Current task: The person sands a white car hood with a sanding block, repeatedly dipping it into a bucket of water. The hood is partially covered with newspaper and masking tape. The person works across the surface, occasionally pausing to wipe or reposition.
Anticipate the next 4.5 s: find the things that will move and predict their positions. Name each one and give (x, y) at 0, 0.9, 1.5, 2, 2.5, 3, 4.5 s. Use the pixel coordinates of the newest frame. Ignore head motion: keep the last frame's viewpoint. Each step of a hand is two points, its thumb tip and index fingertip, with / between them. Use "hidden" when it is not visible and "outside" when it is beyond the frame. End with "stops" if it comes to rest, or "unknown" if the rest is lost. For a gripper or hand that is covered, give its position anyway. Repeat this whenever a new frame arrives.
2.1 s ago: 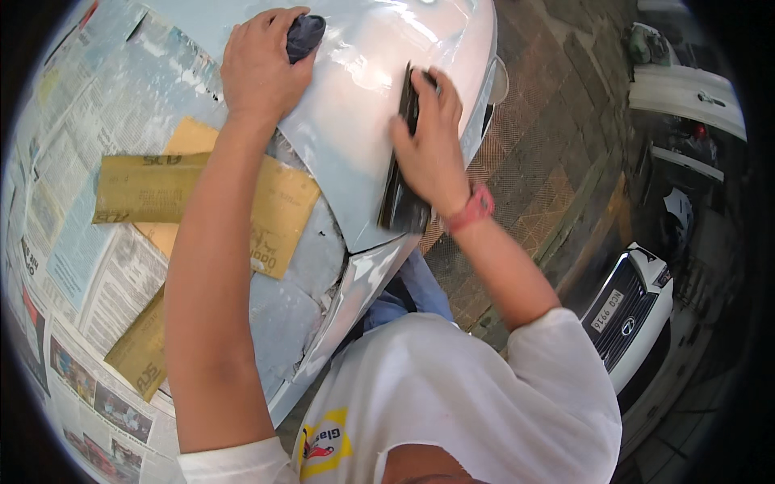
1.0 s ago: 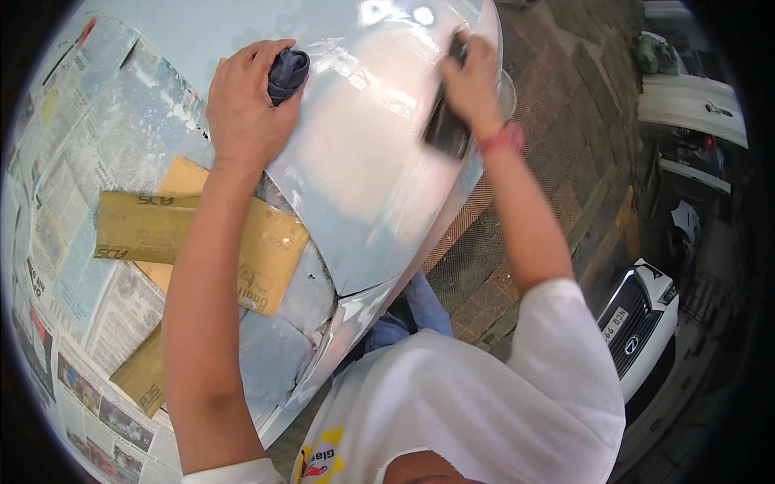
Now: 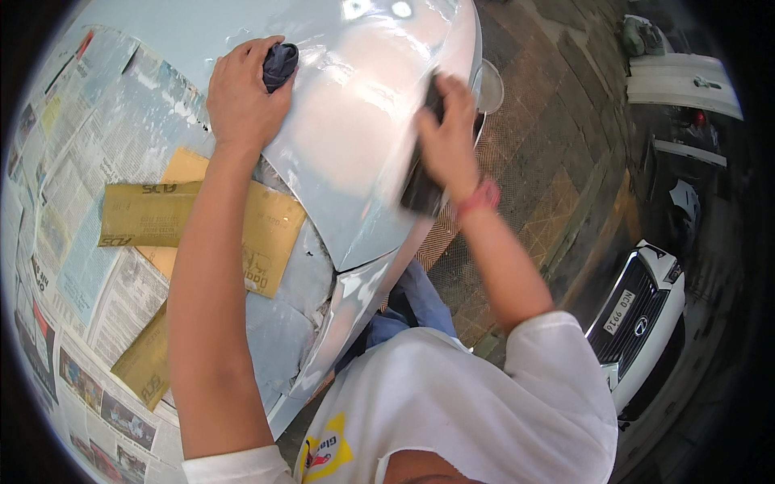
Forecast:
black sanding block: (427, 151) (398, 171) (438, 88) (450, 57) (424, 116) (428, 124) (449, 160)
right hand: (422, 117)/(441, 81) (394, 123)/(410, 83) (427, 54)/(443, 30) (439, 26)/(453, 8) (417, 75)/(440, 45) (421, 85)/(444, 56) (442, 136)/(457, 100)

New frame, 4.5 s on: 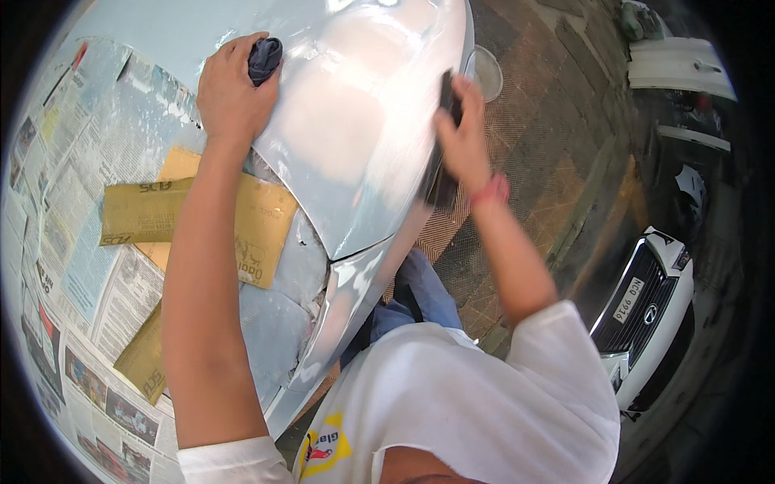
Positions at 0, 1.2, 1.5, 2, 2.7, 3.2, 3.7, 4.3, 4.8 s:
black sanding block: (444, 145) (407, 105) (420, 67) (421, 54) (435, 10) (439, 15) (427, 38) (391, 132) (401, 143)
dark blue rag: (264, 59) (440, 51) (355, 48) (269, 79) (266, 84) (266, 85) (269, 80) (280, 65) (285, 57)
left hand: (276, 60)/(263, 35) (449, 58)/(421, 56) (369, 50)/(351, 45) (280, 83)/(274, 58) (275, 91)/(270, 62) (276, 96)/(272, 65) (278, 87)/(275, 57) (289, 70)/(286, 42) (290, 61)/(284, 36)
right hand: (435, 121)/(449, 84) (403, 61)/(428, 33) (408, 42)/(431, 14) (412, 30)/(428, 4) outside outside (418, 6)/outside (383, 85)/(404, 44) (392, 105)/(404, 63)

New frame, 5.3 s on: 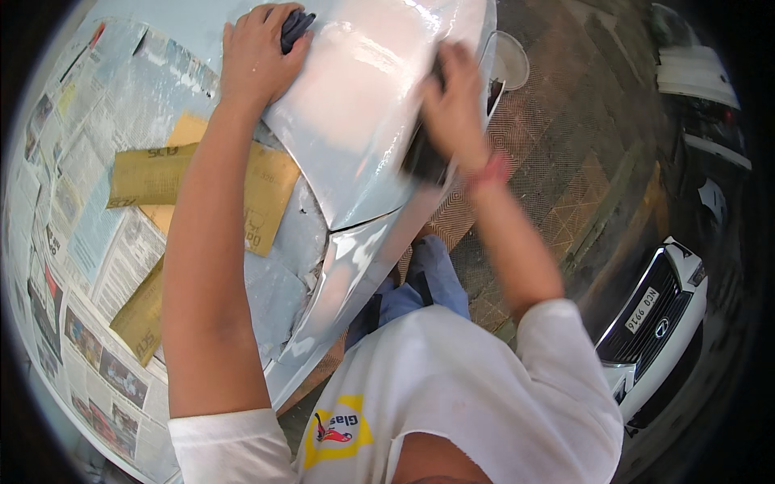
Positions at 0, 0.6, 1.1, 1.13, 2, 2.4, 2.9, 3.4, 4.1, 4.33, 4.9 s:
black sanding block: (432, 123) (415, 156) (404, 137) (409, 134) (456, 20) outside outside outside outside (463, 39) (458, 69)
dark blue rag: (295, 28) (291, 34) (288, 37) (288, 38) (280, 47) (275, 54) (274, 56) (274, 59) (275, 57) (275, 55) (279, 49)
left hand: (304, 31)/(300, 7) (299, 36)/(295, 12) (297, 40)/(296, 15) (297, 40)/(295, 15) (289, 50)/(288, 21) (284, 58)/(282, 29) (285, 63)/(281, 34) (283, 66)/(280, 36) (282, 66)/(280, 35) (283, 63)/(281, 32) (288, 54)/(286, 24)
right hand: (430, 81)/(450, 44) (407, 127)/(421, 79) (392, 106)/(405, 54) (395, 103)/(407, 52) outside outside outside outside outside (451, 15)/outside (447, 45)/(458, 11)

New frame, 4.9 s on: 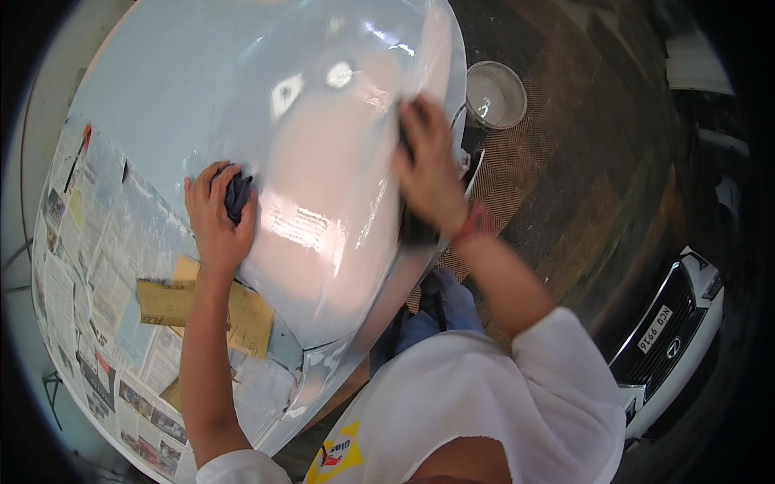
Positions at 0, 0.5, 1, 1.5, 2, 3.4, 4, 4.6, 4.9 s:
black sanding block: (415, 175) (391, 229) (376, 235) (417, 145) (410, 143) (411, 127) (430, 99) (407, 117) (376, 224)
dark blue rag: (237, 195) (240, 184) (245, 176) (248, 170) (252, 170) (251, 175) (248, 180) (244, 191) (242, 194)
left hand: (247, 195)/(236, 168) (252, 185)/(241, 159) (252, 176)/(240, 154) (257, 174)/(245, 151) (257, 174)/(246, 150) (256, 178)/(243, 155) (254, 182)/(242, 157) (251, 193)/(241, 167) (249, 193)/(240, 168)
right hand: (403, 147)/(413, 100) (388, 192)/(401, 150) (365, 196)/(381, 160) (390, 124)/(436, 80) (390, 120)/(427, 82) (389, 103)/(422, 68) (406, 72)/(432, 40) (387, 105)/(409, 62) (360, 225)/(369, 171)

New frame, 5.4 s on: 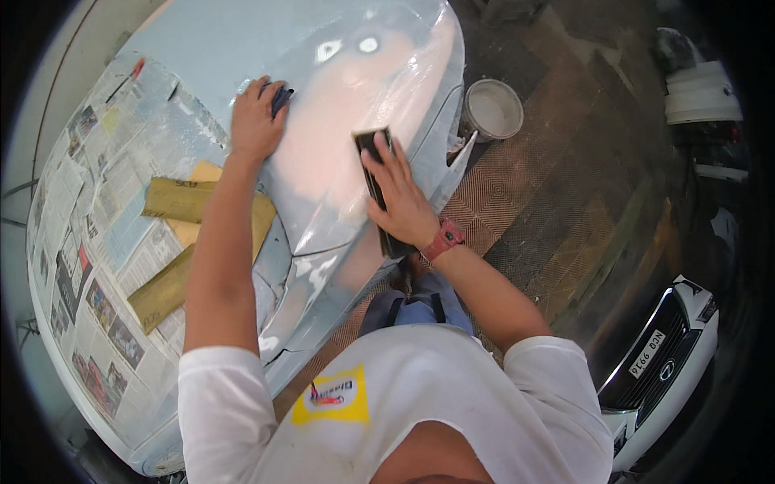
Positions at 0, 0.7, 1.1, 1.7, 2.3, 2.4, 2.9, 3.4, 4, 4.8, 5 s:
black sanding block: (383, 191) (560, 243) (599, 258) (574, 162) (571, 128) (590, 145) (596, 288) (611, 286) (628, 251) (580, 308) (584, 302)
dark blue rag: (281, 99) (338, 189) (381, 64) (332, 202) (550, 129) (571, 141) (584, 289) (599, 286) (616, 243) (571, 305) (576, 298)
left hand: (283, 103)/(282, 79) (341, 196)/(335, 174) (409, 48)/(402, 35) (337, 207)/(316, 192) (497, 140)/(470, 110) (415, 158)/(384, 127) (350, 201)/(307, 150) (411, 102)/(388, 55) (417, 69)/(395, 34) (341, 197)/(310, 144) (333, 220)/(298, 167)
right hand: (375, 198)/(370, 153) (508, 368)/(510, 371) (596, 250)/(600, 240) (582, 148)/(566, 148) (589, 120)/(570, 120) (604, 139)/(585, 135) (594, 282)/(582, 281) (613, 280)/(603, 278) (633, 239)/(624, 235) (584, 302)/(577, 300) (592, 292)/(583, 289)

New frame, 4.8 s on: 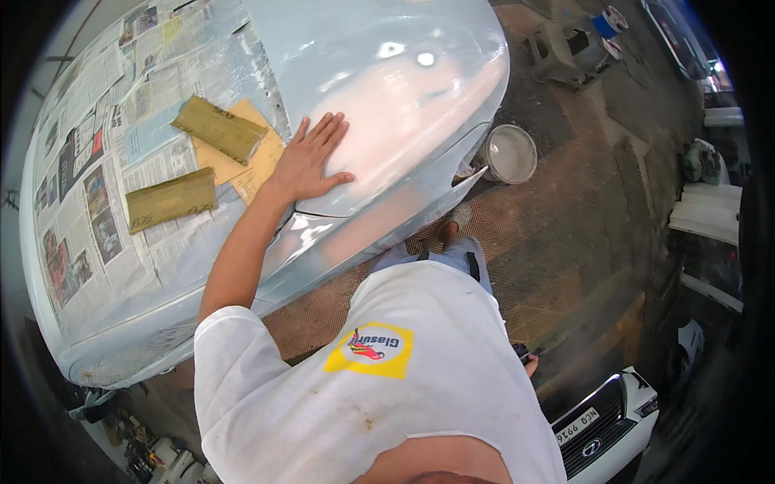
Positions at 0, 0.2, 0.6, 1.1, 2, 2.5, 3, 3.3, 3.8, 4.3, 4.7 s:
black sanding block: (526, 357) (531, 353) (533, 348) (532, 179) (420, 61) stops
dark blue rag: (518, 351) (524, 346) (526, 338) (514, 171) (502, 132) (506, 166) (489, 180) (479, 162) (583, 140) (534, 46) (384, 46)
left hand: (353, 177)/(345, 123) (339, 194)/(327, 138) (343, 233)/(321, 171) (482, 145)/(490, 142) (505, 116)/(468, 107) (475, 116)/(475, 87) (481, 119)/(482, 79) (480, 124)/(475, 88) (489, 124)/(485, 92) (485, 110)/(478, 79) (418, 157)/(408, 121)
right hand: (531, 353)/(525, 349) (541, 346)/(533, 340) (545, 338)/(537, 334) (545, 171)/(535, 149) (501, 102)/(479, 99) (506, 158)/(509, 164) (476, 180)/(480, 179) (481, 156)/(475, 159) (597, 140)/(583, 131) (539, 26)/(529, 28) (376, 19)/(367, 16)

